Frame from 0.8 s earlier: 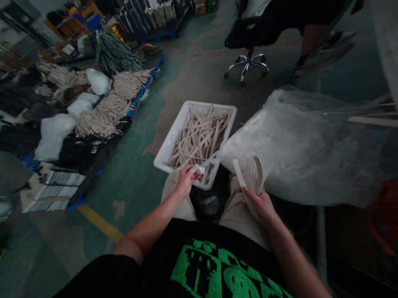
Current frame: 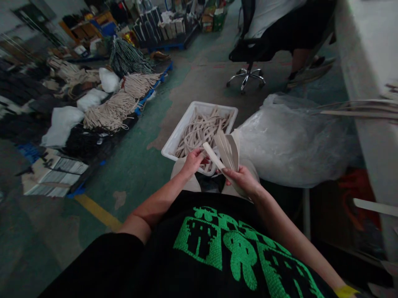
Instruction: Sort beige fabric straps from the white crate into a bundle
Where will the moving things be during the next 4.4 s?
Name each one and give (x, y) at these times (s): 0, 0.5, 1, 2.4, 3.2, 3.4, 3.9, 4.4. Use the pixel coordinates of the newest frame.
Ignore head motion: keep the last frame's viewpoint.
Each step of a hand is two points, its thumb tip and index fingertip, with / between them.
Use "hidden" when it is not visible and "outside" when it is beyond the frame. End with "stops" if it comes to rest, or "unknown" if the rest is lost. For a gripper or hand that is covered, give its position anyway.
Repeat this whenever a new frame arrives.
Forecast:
bundle of beige straps: (229, 156) (234, 146) (233, 144) (233, 164) (227, 154) (233, 154) (227, 153) (230, 152)
single beige strap: (216, 161) (220, 149) (219, 145) (219, 171) (211, 161) (213, 163) (213, 160) (216, 161)
clear plastic sleeve: (206, 161) (221, 167) (219, 167) (205, 159) (195, 156) (191, 150) (194, 152) (205, 155)
left hand: (209, 153)/(207, 156) (223, 173)/(220, 169) (225, 178)/(222, 182) (204, 153)/(202, 157) (212, 159)/(211, 162) (208, 155)/(208, 159) (212, 158)/(212, 160) (212, 157)/(213, 158)
right hand: (223, 169)/(220, 173) (224, 158)/(224, 164) (223, 155)/(222, 157) (227, 179)/(232, 186) (221, 171)/(229, 181) (222, 171)/(227, 179) (222, 169)/(229, 176) (222, 168)/(227, 175)

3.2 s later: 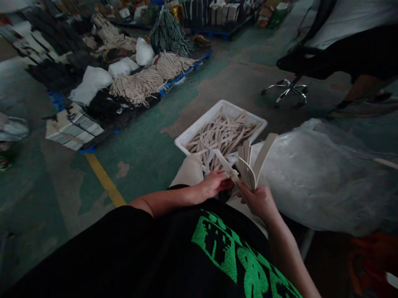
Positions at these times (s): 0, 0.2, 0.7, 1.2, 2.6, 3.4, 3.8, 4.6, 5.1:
bundle of beige straps: (250, 170) (257, 172) (251, 168) (254, 168) (311, 201) (331, 166) (306, 166) (299, 197) (237, 190)
single beige strap: (229, 170) (232, 173) (234, 170) (237, 172) (251, 188) (219, 211) (222, 212) (219, 194) (217, 139)
clear plastic sleeve: (215, 159) (213, 151) (216, 155) (226, 161) (244, 181) (219, 211) (222, 212) (213, 192) (217, 139)
left hand: (231, 168)/(228, 171) (229, 164)/(227, 166) (233, 167)/(231, 169) (234, 167)/(232, 167) (213, 140)/(218, 139) (250, 182)/(252, 182) (269, 188)/(266, 186) (219, 155)/(217, 156) (228, 128)/(226, 127)
right hand: (239, 184)/(242, 197) (239, 185)/(241, 194) (240, 183)/(244, 192) (241, 182)/(241, 190) (276, 211)/(274, 214) (289, 175)/(277, 165) (275, 172)/(265, 172) (270, 194)/(268, 203) (235, 190)/(229, 177)

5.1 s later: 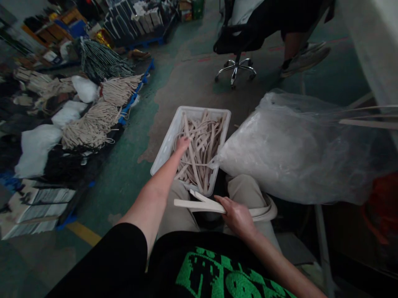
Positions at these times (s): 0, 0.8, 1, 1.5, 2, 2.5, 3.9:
bundle of beige straps: (227, 209) (256, 183) (224, 181) (233, 165) (227, 154) (223, 193) (222, 197)
clear plastic sleeve: hidden (211, 168) (211, 194) (214, 200) (214, 205) (200, 214) (205, 201)
left hand: (192, 139)/(190, 138) (205, 178)/(203, 175) (212, 205)/(212, 203) (213, 222)/(211, 218) (217, 234)/(218, 229) (192, 200)/(193, 199) (206, 198)/(209, 201)
right hand: (225, 210)/(214, 196) (239, 188)/(234, 191) (216, 194)/(217, 203) (217, 181)/(220, 183) (210, 174)/(214, 176) (220, 208)/(219, 212) (209, 212)/(219, 217)

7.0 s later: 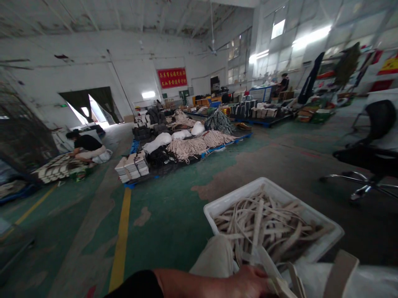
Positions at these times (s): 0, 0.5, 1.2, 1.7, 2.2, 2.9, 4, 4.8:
single beige strap: (274, 272) (273, 275) (273, 281) outside outside outside (232, 232) (247, 227)
clear plastic sleeve: (261, 258) (262, 263) (263, 269) outside outside outside (241, 233) (258, 224)

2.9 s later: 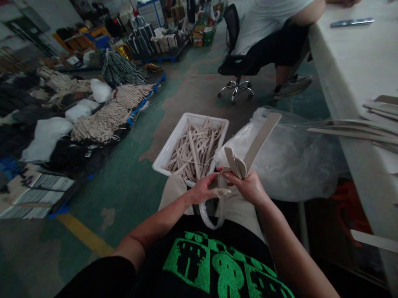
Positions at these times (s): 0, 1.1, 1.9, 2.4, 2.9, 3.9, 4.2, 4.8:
bundle of beige straps: (243, 164) (223, 194) (231, 189) (218, 180) (215, 173) (223, 163) (230, 191) (231, 192)
single beige strap: (213, 225) (182, 165) (190, 155) stops
clear plastic sleeve: (213, 225) (183, 163) (191, 148) hidden hidden hidden hidden hidden
clear plastic sleeve: hidden hidden (210, 164) (204, 191) (209, 198) (208, 184) (201, 182) (203, 182)
left hand: (225, 191)/(228, 177) (185, 139)/(181, 135) (207, 172)/(204, 174) (206, 198)/(209, 204) (210, 193)/(209, 186) (214, 202)/(212, 203) (201, 181)/(202, 184) (203, 181)/(205, 184)
right hand: (224, 173)/(222, 175) (217, 193)/(209, 185) (233, 191)/(230, 189) (209, 182)/(209, 191) (207, 185)/(210, 187) (214, 171)/(215, 178) (223, 197)/(223, 211) (218, 200)/(219, 210)

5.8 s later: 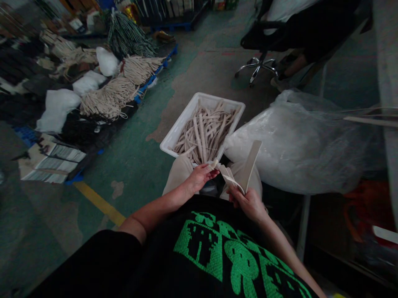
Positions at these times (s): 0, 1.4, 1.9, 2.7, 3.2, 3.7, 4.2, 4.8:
bundle of beige straps: (241, 179) (237, 163) (248, 177) (239, 183) (238, 182) (242, 182) (242, 181) (242, 174)
clear plastic sleeve: (214, 165) (223, 179) (214, 165) (214, 164) (216, 166) (217, 167) (217, 170) (216, 164)
left hand: (215, 166)/(216, 167) (227, 187)/(223, 189) (214, 162)/(215, 166) (216, 164)/(217, 167) (219, 166)/(220, 168) (217, 163)/(220, 169) (221, 169)/(218, 170) (223, 173)/(222, 173)
right hand: (228, 185)/(229, 197) (223, 173)/(230, 181) (239, 182)/(233, 196) (229, 191)/(230, 202) (227, 191)/(230, 202) (229, 189)/(231, 197) (228, 189)/(229, 199) (229, 180)/(232, 185)

